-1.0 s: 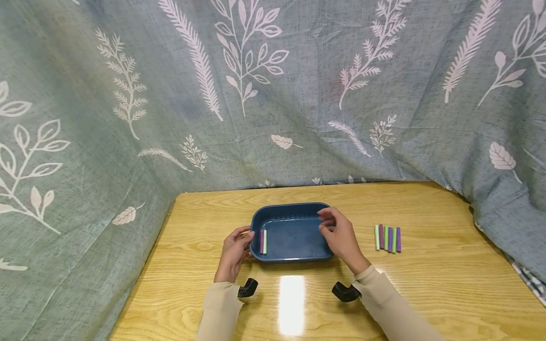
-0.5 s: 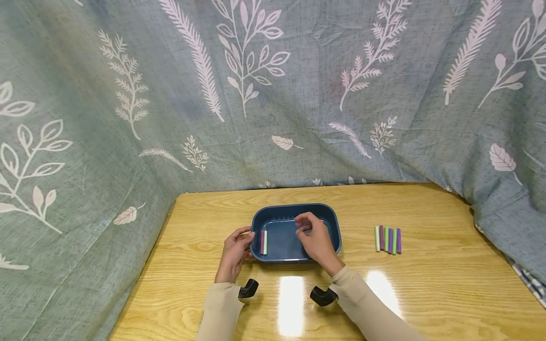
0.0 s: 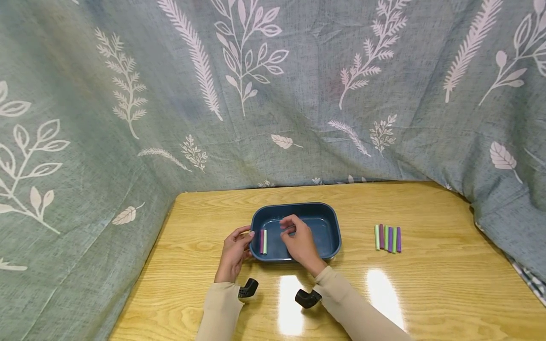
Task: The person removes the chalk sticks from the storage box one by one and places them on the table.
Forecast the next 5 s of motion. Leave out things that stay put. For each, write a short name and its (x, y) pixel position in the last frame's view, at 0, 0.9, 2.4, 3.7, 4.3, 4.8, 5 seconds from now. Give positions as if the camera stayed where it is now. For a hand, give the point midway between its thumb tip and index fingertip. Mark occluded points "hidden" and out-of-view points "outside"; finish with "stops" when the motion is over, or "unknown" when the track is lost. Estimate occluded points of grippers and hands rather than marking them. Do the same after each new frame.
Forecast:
pale green chalk stick: (265, 242) (265, 242) (265, 242) (271, 234) (303, 227) (329, 223) (341, 223)
right hand: (275, 229) (259, 233) (258, 241) (263, 230) (297, 222) (324, 217) (336, 217)

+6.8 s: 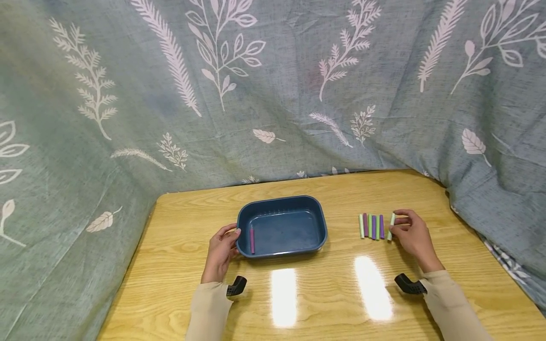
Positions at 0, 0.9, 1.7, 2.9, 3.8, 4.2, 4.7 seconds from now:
right hand: (386, 220) (385, 222) (361, 211) (286, 217) (261, 227) (254, 228) (248, 229)

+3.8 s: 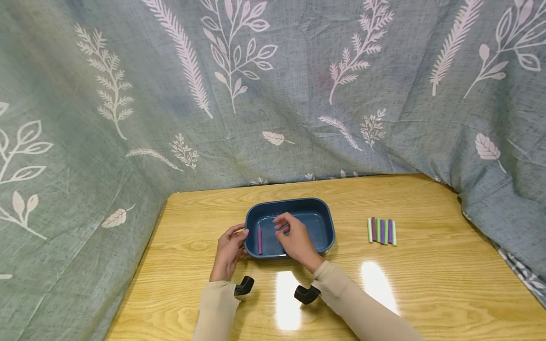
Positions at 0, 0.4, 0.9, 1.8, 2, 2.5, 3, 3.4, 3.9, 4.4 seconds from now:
magenta chalk stick: (260, 242) (260, 242) (260, 242) (260, 242) (260, 242) (260, 238) (259, 241) (260, 241) (263, 236) (278, 229)
right hand: (269, 228) (262, 229) (256, 229) (252, 234) (251, 235) (250, 237) (252, 242) (254, 241) (255, 233) (270, 224)

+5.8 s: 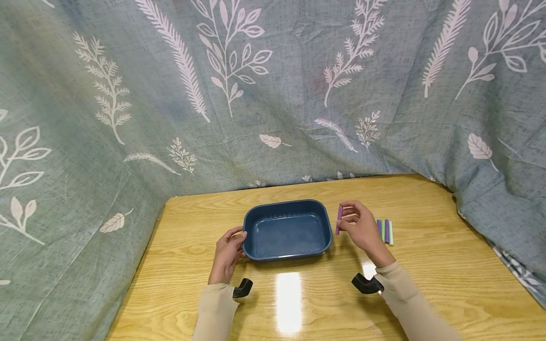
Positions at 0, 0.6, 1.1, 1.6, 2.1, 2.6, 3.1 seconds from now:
magenta chalk stick: (339, 220) (372, 221) (391, 225) (400, 227) (399, 229) (397, 229) (394, 230)
right hand: (333, 214) (366, 215) (386, 218) (396, 222) (393, 224) stops

